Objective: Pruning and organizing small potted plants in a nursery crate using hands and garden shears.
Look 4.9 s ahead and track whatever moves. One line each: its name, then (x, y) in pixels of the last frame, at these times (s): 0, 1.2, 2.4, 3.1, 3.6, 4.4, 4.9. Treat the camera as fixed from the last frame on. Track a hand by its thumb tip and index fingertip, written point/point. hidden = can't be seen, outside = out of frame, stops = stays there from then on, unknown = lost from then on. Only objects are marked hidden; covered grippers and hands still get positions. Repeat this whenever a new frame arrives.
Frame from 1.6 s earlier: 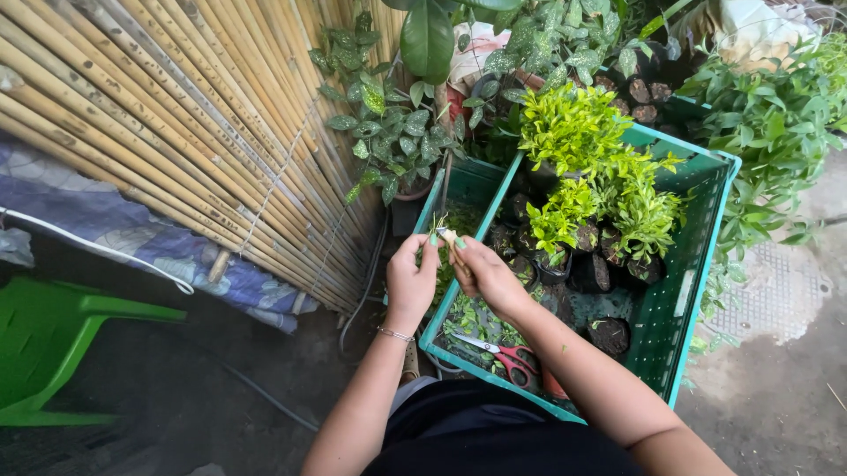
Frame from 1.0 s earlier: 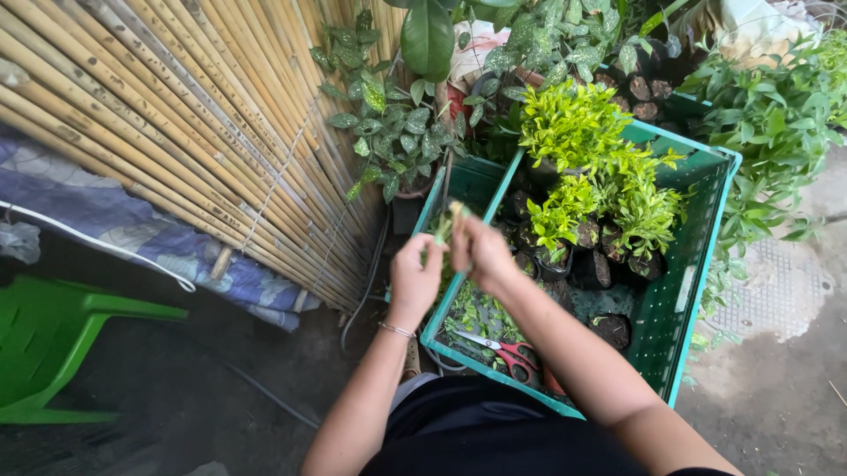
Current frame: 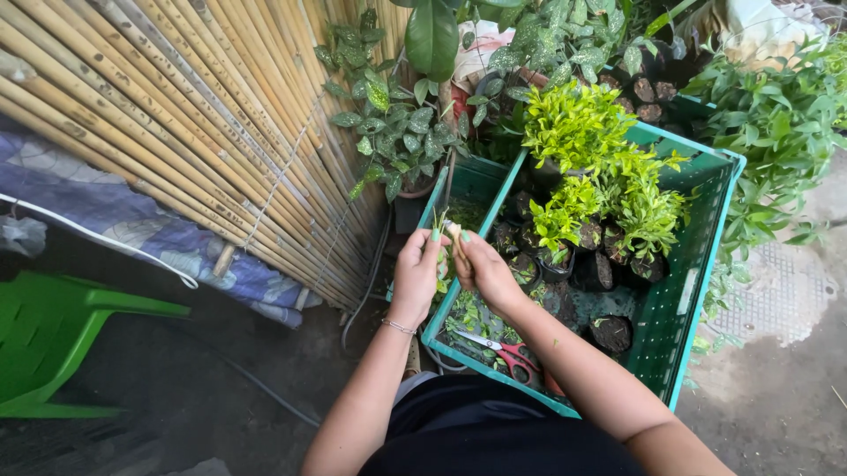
small knife with yellowish handle: (454, 235) (586, 252) (590, 323) hidden hidden (561, 253) (556, 252)
bunch of bright yellow-green cuttings: (443, 266) (523, 285) (560, 326) (542, 289) (607, 246) (562, 237) (558, 235)
left hand: (437, 236)/(446, 244) (544, 255)/(550, 264) (563, 314)/(557, 309) (525, 304)/(519, 299) (545, 232)/(557, 196) (554, 214)/(558, 200) (555, 211)/(558, 200)
right hand: (464, 238)/(461, 258) (558, 244)/(551, 243) (591, 328)/(585, 310) (543, 313)/(540, 311) (574, 250)/(574, 254) (553, 248)/(557, 242) (548, 246)/(552, 239)

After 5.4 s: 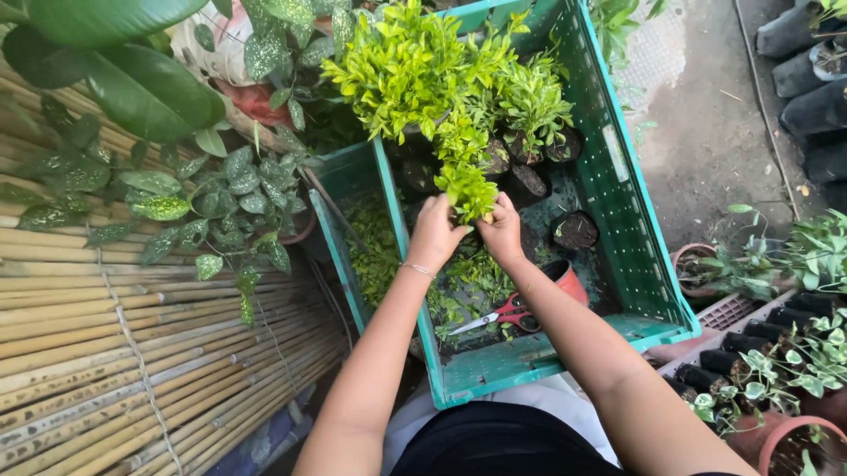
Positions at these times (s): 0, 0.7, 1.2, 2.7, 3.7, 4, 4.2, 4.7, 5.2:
small knife with yellowish handle: (487, 217) (488, 217) (487, 218) (495, 216) (593, 164) (629, 145) (652, 209) (699, 224) (406, 295)
bunch of pale green leafy cuttings: (536, 103) (536, 103) (536, 103) (536, 103) (548, 94) (573, 84) (578, 140) (528, 276) (396, 324)
left hand: (467, 224)/(453, 202) (462, 214)/(462, 201) (459, 214)/(460, 202) (435, 207)/(432, 212) (470, 222)/(473, 232) (561, 243)/(549, 233) (647, 254)/(652, 234) (558, 325)/(529, 306) (413, 333)/(415, 327)
right hand: (475, 217)/(471, 205) (475, 217)/(477, 207) (475, 218)/(477, 206) (478, 224)/(485, 211) (549, 142)/(555, 143) (602, 146)/(604, 148) (621, 222)/(621, 218) (657, 227)/(624, 229) (386, 316)/(397, 314)

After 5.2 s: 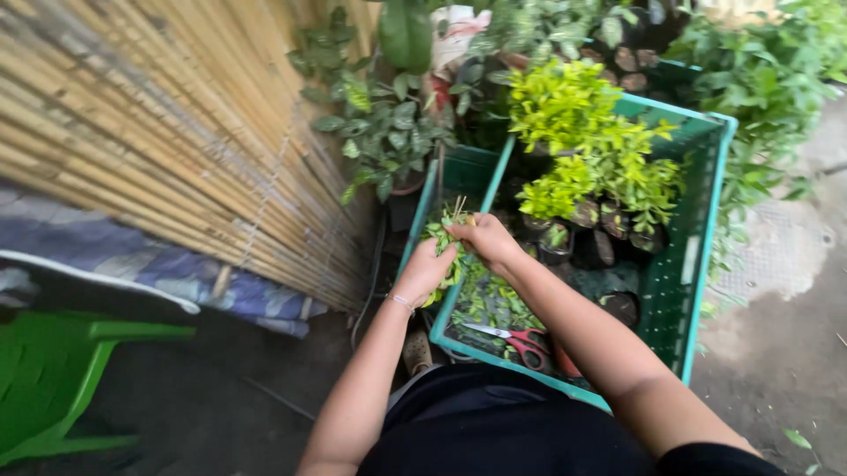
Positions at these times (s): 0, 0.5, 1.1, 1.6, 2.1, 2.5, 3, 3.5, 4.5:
small knife with yellowish handle: (470, 222) (430, 206) (451, 198) (475, 189) (559, 194) (594, 204) (510, 200) (446, 169) (432, 215)
bunch of pale green leafy cuttings: (443, 251) (419, 244) (416, 252) (434, 239) (482, 249) (517, 258) (469, 257) (417, 273) (418, 271)
left hand: (458, 246)/(461, 248) (423, 241)/(423, 246) (429, 248)/(429, 250) (431, 237)/(428, 221) (508, 219)/(513, 217) (551, 209)/(559, 210) (490, 208)/(497, 209) (421, 219)/(426, 216) (411, 216)/(413, 213)
right hand: (447, 228)/(454, 232) (413, 214)/(421, 220) (443, 184)/(454, 195) (449, 193)/(455, 203) (523, 191)/(526, 199) (604, 210)/(577, 198) (520, 197)/(513, 211) (453, 168)/(455, 180) (434, 202)/(439, 212)

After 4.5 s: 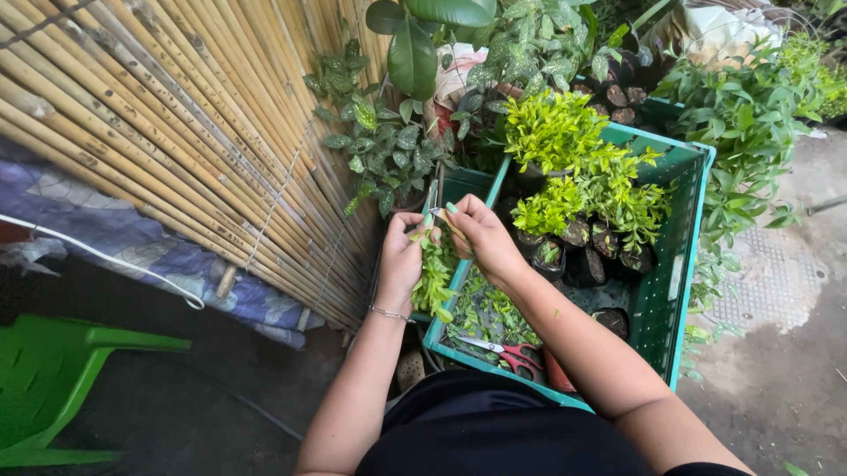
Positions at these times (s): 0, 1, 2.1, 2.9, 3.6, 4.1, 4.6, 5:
small knife with yellowish handle: (449, 222) (455, 230) (468, 216) (459, 200) (522, 257) hidden hidden hidden
bunch of pale green leafy cuttings: (433, 278) (431, 283) (440, 276) (433, 272) (472, 259) (491, 272) (499, 272) (491, 277)
yellow-green leafy sprig: hidden hidden hidden hidden (497, 252) (572, 220) (602, 179) (571, 190)
left hand: (428, 225)/(430, 222) (426, 228)/(436, 229) (441, 220)/(444, 223) (420, 220)/(427, 215) (454, 213)/(456, 214) (498, 225)/(502, 230) (501, 228)/(511, 232) (486, 230)/(499, 231)
right hand: (452, 210)/(455, 220) (458, 213)/(458, 223) (472, 199)/(471, 210) (466, 192)/(463, 198) (502, 302)/(500, 209) (554, 240)/(557, 226) (587, 198)/(588, 191) (560, 209)/(564, 201)

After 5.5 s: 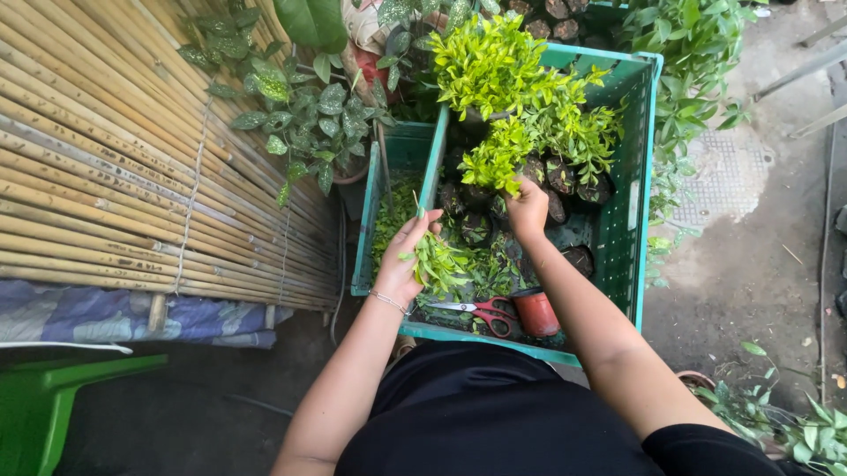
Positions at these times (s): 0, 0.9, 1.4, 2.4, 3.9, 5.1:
small knife with yellowish handle: hidden hidden (497, 186) (388, 210) (378, 234) (378, 225)
bunch of pale green leafy cuttings: (438, 263) (444, 269) (417, 265) (387, 273) (376, 263) (371, 264)
yellow-green leafy sprig: (503, 169) (515, 179) (495, 212) stops
left hand: (425, 215)/(440, 213) (447, 231)/(461, 229) (413, 225)/(418, 232) (377, 240)/(378, 248) (371, 245)/(368, 247) (370, 251)/(364, 254)
right hand: (499, 186)/(506, 180) (495, 195)/(505, 192) (493, 192)/(491, 175) (387, 206)/(383, 217) (379, 229)/(378, 243) (381, 221)/(382, 234)

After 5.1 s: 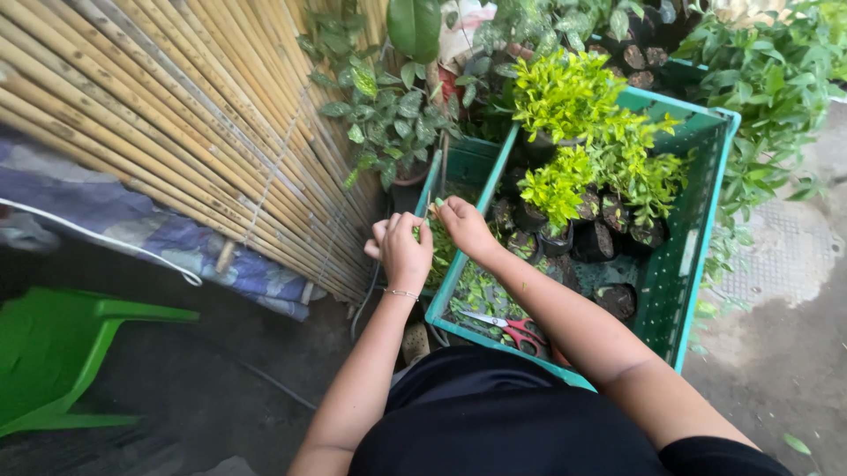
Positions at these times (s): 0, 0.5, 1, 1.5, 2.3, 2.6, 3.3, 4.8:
small knife with yellowish handle: (435, 209) (450, 203) (464, 190) (444, 221) (437, 213) (437, 208) (468, 188) (538, 249)
bunch of pale green leafy cuttings: (425, 241) (427, 252) (430, 256) (435, 242) (428, 238) (428, 235) (436, 256) (515, 236)
left hand: (426, 228)/(420, 229) (428, 230)/(423, 234) (432, 233)/(427, 237) (433, 229)/(427, 233) (418, 227)/(414, 230) (423, 225)/(417, 230) (438, 236)/(433, 239) (498, 225)/(495, 226)
right hand: (439, 205)/(437, 218) (458, 196)/(450, 213) (473, 186)/(463, 201) (446, 217)/(447, 232) (443, 208)/(437, 222) (445, 205)/(438, 218) (475, 185)/(464, 198) (515, 240)/(526, 221)

